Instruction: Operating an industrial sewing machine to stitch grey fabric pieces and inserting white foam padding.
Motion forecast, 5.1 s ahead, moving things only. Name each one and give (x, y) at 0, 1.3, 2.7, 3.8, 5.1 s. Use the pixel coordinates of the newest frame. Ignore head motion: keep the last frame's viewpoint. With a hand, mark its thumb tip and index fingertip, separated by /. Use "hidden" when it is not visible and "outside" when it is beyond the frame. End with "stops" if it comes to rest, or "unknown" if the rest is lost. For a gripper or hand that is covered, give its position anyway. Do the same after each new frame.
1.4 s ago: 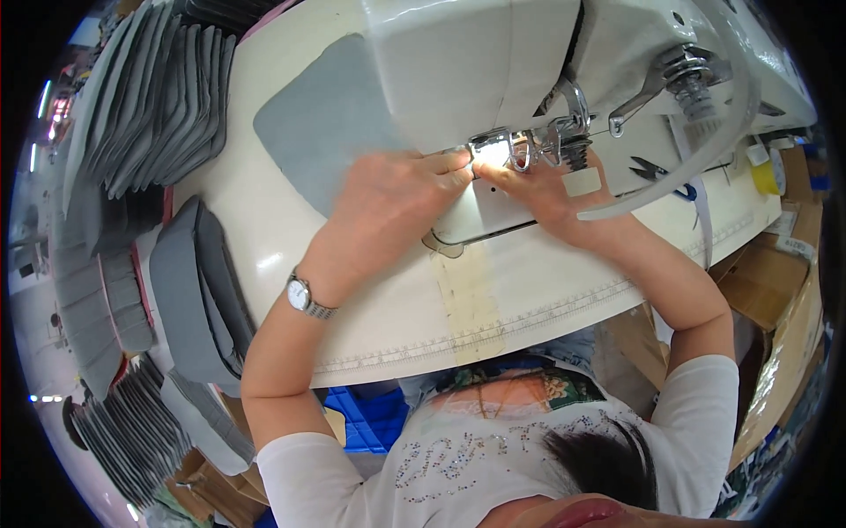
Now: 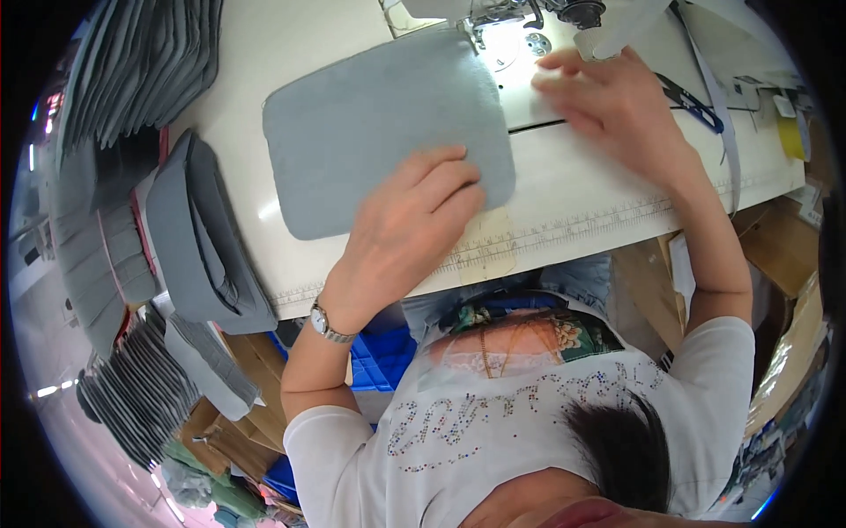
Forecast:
light grey rounded fabric pouch: (383, 132) (353, 57) (400, 147) (422, 167) (414, 77)
left hand: (445, 210)/(469, 190) (416, 82)/(462, 76) (488, 95)/(483, 77) (464, 262)/(489, 241) (444, 167)/(454, 145)
right hand: (567, 105)/(546, 92) (538, 105)/(508, 89) (531, 102)/(521, 90) (550, 249)/(539, 235) (531, 161)/(528, 151)

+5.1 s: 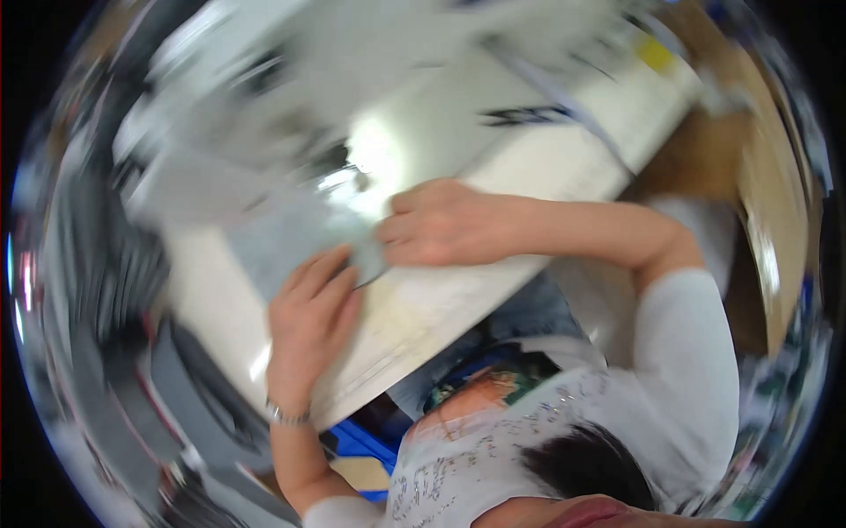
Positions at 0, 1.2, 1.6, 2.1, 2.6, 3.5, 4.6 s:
light grey rounded fabric pouch: (297, 238) (272, 222) (267, 230) (278, 235) (283, 234) (263, 239) (290, 241)
white foam padding sheet: hidden (436, 384) (388, 354) (382, 344) (380, 317) (370, 323) hidden
left hand: (352, 294)/(351, 274) (277, 248)/(271, 238) (300, 271)/(296, 261) (322, 288)/(316, 273) (334, 288)/(329, 272) (345, 274)/(348, 257) (285, 314)/(279, 315)
right hand: (415, 256)/(408, 250) (476, 386)/(447, 383) (416, 376)/(390, 368) (382, 366)/(356, 349) (397, 341)/(355, 338) (405, 301)/(366, 300) (341, 273)/(330, 262)

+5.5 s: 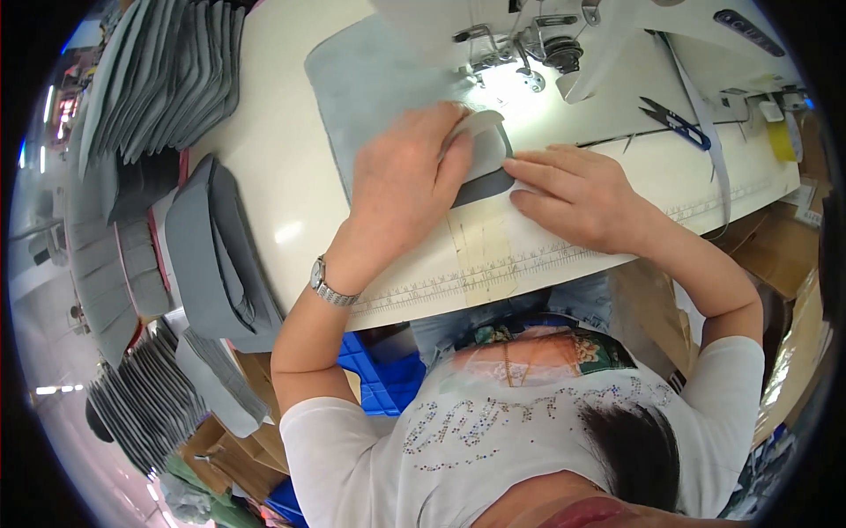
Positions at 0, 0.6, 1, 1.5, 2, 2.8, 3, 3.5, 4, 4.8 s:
light grey rounded fabric pouch: (399, 108) (407, 126) (404, 121) (408, 125) (408, 126) (407, 113) (402, 111) (404, 112) (401, 98) (392, 72)
left hand: (472, 169)/(462, 130) (476, 190)/(488, 171) (482, 190)/(494, 172) (477, 171)/(473, 132) (479, 189)/(489, 176) (487, 193)/(503, 177) (482, 190)/(501, 173) (484, 192)/(506, 171) (478, 174)/(493, 161) (459, 143)/(476, 131)
right hand: (539, 207)/(527, 192) (533, 223)/(533, 204) (528, 226)/(536, 206) (527, 219)/(539, 212) (521, 226)/(539, 217) (530, 148)/(522, 127) (530, 140)/(510, 118) (528, 143)/(500, 110) (522, 136)/(490, 104) (526, 125)/(495, 117)

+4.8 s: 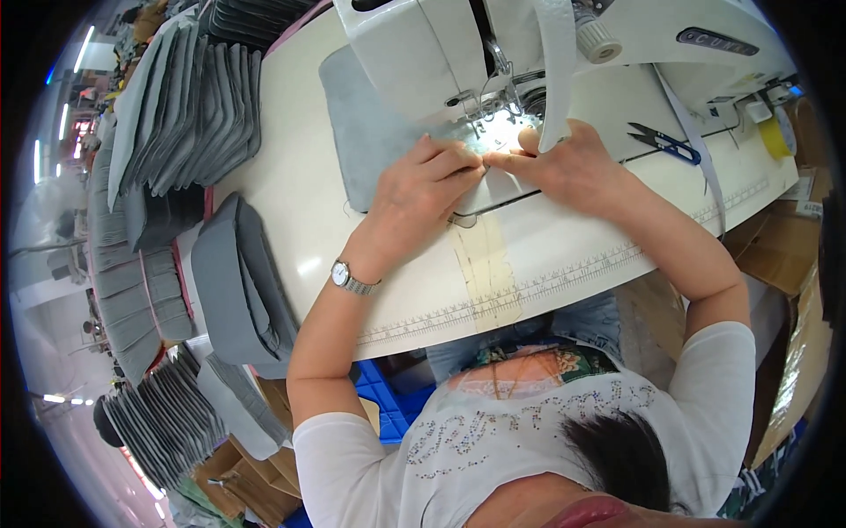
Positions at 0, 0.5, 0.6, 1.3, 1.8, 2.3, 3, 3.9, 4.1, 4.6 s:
light grey rounded fabric pouch: (397, 121) (380, 119) (377, 123) (376, 160) (363, 141) (373, 160) (386, 192) (395, 199) (388, 205) (395, 210)
left hand: (461, 184)/(476, 172) (457, 174)/(476, 153) (462, 180)/(479, 159) (464, 200)/(473, 176) (449, 181)/(445, 182) (464, 175)/(470, 158) (481, 177)/(485, 160) (301, 205)/(278, 178) (300, 209)/(265, 166) (308, 222)/(276, 179)
right hand: (521, 162)/(493, 157) (533, 156)/(487, 142) (531, 156)/(485, 139) (526, 151)/(496, 137) (471, 166)/(463, 158) (502, 193)/(498, 178) (515, 151)/(499, 143) (515, 141)/(521, 132) (498, 188)/(492, 161) (516, 181)/(500, 153)

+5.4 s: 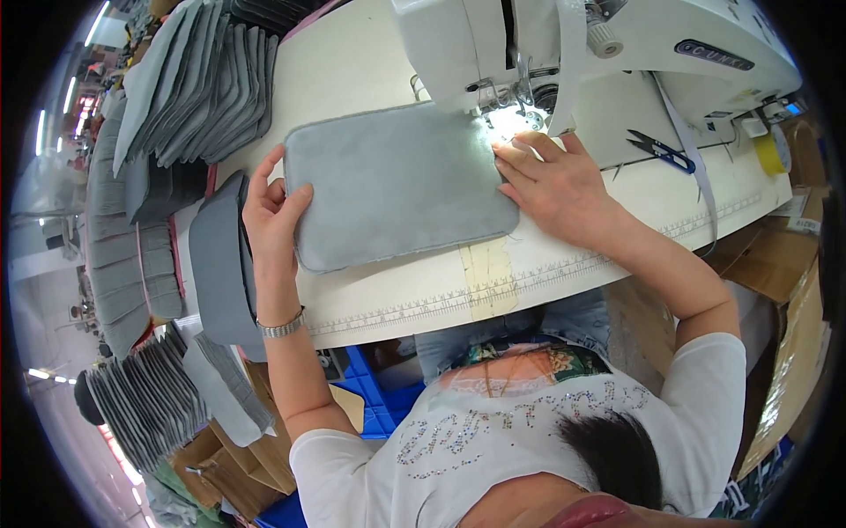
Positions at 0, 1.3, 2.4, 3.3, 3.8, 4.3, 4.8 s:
light grey rounded fabric pouch: (398, 185) (396, 151) (388, 136) (372, 132) (362, 156) (385, 188) (409, 205)
left hand: (308, 188)/(284, 150) (309, 161)/(289, 131) (304, 144)/(283, 116) (296, 148)/(272, 122) (294, 199)/(276, 165) (345, 257)/(338, 228) (395, 304)/(386, 269)
right hand: (506, 190)/(506, 159) (504, 203)/(499, 169) (529, 150)/(507, 136) (533, 148)/(510, 133) (545, 140)/(535, 139) stops

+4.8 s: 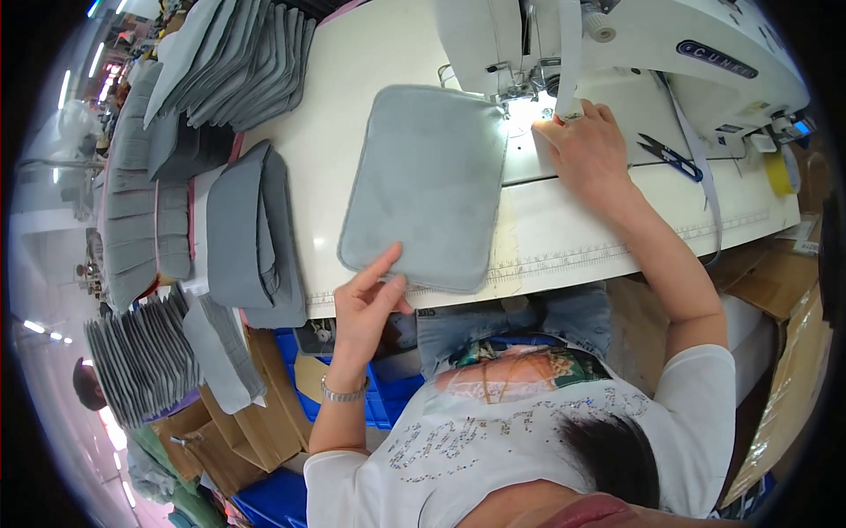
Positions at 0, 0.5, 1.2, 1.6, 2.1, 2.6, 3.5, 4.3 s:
light grey rounded fabric pouch: (426, 187) (452, 177) (411, 235) (367, 240) (385, 242) (385, 242) (158, 57) (200, 66)
left hand: (402, 280)/(397, 245) (448, 282)/(457, 254) (428, 337)/(444, 293) (305, 293)/(264, 268) (292, 310)/(291, 297) (286, 312)/(281, 296) (103, 122)/(90, 100) (234, 196)/(225, 209)
right hand: (556, 135)/(548, 133) (558, 136)/(551, 130) (553, 126)/(548, 121) (552, 124)/(549, 123) (554, 111)/(550, 108) (560, 103)/(551, 93) (559, 131)/(562, 133) (557, 126)/(556, 123)

